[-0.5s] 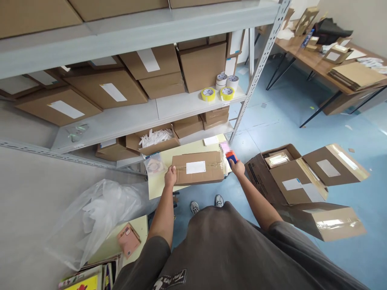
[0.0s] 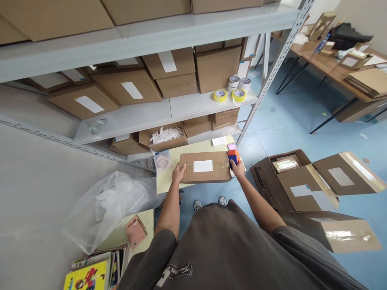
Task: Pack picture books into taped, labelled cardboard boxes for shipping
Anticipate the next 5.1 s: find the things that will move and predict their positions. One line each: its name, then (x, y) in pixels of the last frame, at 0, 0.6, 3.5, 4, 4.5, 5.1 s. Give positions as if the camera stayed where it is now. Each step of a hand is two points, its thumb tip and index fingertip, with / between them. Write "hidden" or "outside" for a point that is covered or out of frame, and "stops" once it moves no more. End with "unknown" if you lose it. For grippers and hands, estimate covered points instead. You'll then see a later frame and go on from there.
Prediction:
brown cardboard shipping box: (204, 167) (196, 172) (182, 153) (189, 159) (187, 162) (188, 167)
orange and blue tape dispenser: (233, 157) (225, 156) (219, 155) (219, 155) (219, 155) hidden
left hand: (185, 164)/(183, 164) (175, 173)/(173, 174) (166, 173)/(158, 168) (181, 177)/(171, 175) (162, 182)/(151, 174) (178, 186)/(171, 170)
right hand: (232, 160)/(234, 163) (227, 160)/(228, 160) (204, 161)/(207, 152) (210, 169)/(211, 164) (219, 163)/(218, 152) (205, 163)/(202, 148)

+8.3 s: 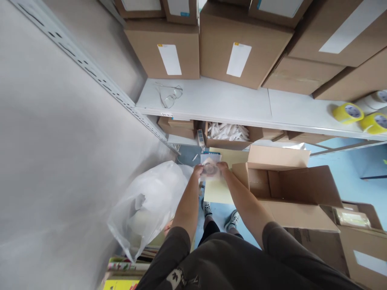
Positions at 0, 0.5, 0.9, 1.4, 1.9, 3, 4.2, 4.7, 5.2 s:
brown cardboard shipping box: (283, 185) (283, 185) (283, 185) (283, 185) (283, 185) (293, 190) (285, 184) (278, 178) (277, 184)
plastic-wrapped picture book: (210, 166) (200, 165) (199, 165) (270, 176) (285, 181) (280, 182) (280, 182) hidden hidden
right hand: (214, 160)/(216, 160) (206, 162)/(209, 159) unknown

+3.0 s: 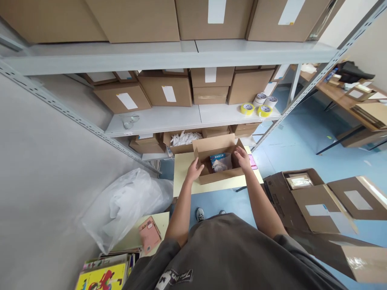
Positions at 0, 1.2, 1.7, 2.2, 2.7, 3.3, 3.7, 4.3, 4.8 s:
brown cardboard shipping box: (218, 161) (218, 161) (216, 160) (216, 164) (208, 164) (208, 161) (206, 163) (210, 164) (215, 166)
orange and blue tape dispenser: (242, 163) (242, 163) (242, 163) (242, 163) (242, 163) (236, 162) (233, 164) (216, 154) (215, 160)
left hand: (203, 166)/(199, 158) (202, 175)/(200, 171) (202, 165)/(193, 151) (201, 155)/(199, 157) (193, 160)/(184, 156) (197, 156)/(188, 154) (197, 157)/(188, 154) (198, 158)/(191, 155) (197, 156)/(199, 159)
right hand: (234, 151)/(236, 146) (247, 157)/(239, 158) (236, 161)/(238, 158) (236, 162)/(237, 157) (227, 164)/(231, 159) (245, 159)/(245, 154) (237, 164)/(237, 163) (221, 153)/(222, 155) (214, 162)/(217, 160)

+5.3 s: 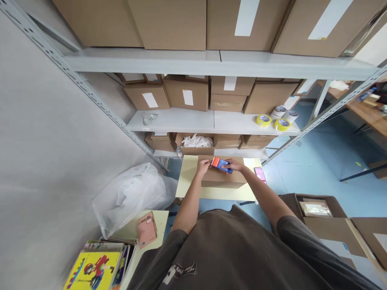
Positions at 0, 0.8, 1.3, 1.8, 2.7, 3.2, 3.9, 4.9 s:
brown cardboard shipping box: (221, 173) (221, 173) (221, 173) (221, 173) (229, 170) (214, 167) (200, 164) (218, 166)
orange and blue tape dispenser: (221, 165) (230, 166) (226, 166) (224, 166) (286, 173) (252, 167) (213, 156) (229, 158)
left hand: (212, 160)/(212, 164) (192, 159)/(193, 163) unknown
right hand: (220, 169)/(225, 167) (230, 168)/(233, 166) (225, 168)/(230, 166) (223, 168)/(227, 165) (282, 172)/(290, 173) (248, 166)/(254, 170) (207, 156)/(215, 159) (228, 157)/(237, 159)

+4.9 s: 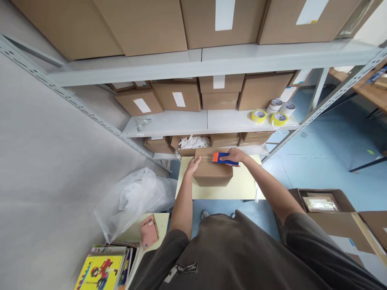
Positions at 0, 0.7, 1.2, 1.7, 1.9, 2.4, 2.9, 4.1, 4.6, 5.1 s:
brown cardboard shipping box: (213, 168) (201, 167) (209, 170) (217, 173) (217, 172) (218, 171) (208, 169) (204, 169) (203, 167) (201, 166)
orange and blue tape dispenser: (224, 159) (232, 166) (225, 166) (218, 170) (219, 169) (266, 166) (248, 165) (206, 162) (257, 164) (236, 167)
left hand: (201, 156)/(201, 156) (184, 157)/(187, 160) unknown
right hand: (220, 159)/(231, 160) (228, 166)/(237, 168) (218, 165)/(228, 168) (211, 172)/(219, 168) (212, 172)/(220, 169) (260, 165)/(269, 167) (242, 164)/(252, 167) (197, 161)/(207, 158) (248, 165)/(259, 165) (230, 167)/(237, 165)

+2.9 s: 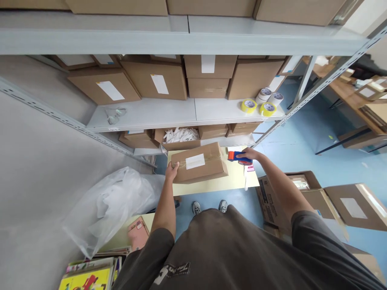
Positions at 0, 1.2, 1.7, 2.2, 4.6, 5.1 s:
brown cardboard shipping box: (198, 164) (196, 164) (193, 162) (191, 161) (207, 166) (206, 165)
orange and blue tape dispenser: (239, 157) (197, 157) (248, 155) (227, 159) (230, 172) (230, 172)
left hand: (178, 163)/(175, 162) (180, 152)/(177, 152) (178, 153)/(176, 152) (177, 153)/(175, 152) (198, 188)/(194, 180) (195, 174)/(190, 169)
right hand: (235, 157)/(244, 159) (188, 158)/(198, 153) (241, 158)/(251, 157) (222, 160)/(228, 158) (220, 179)/(223, 173) (221, 175)/(224, 170)

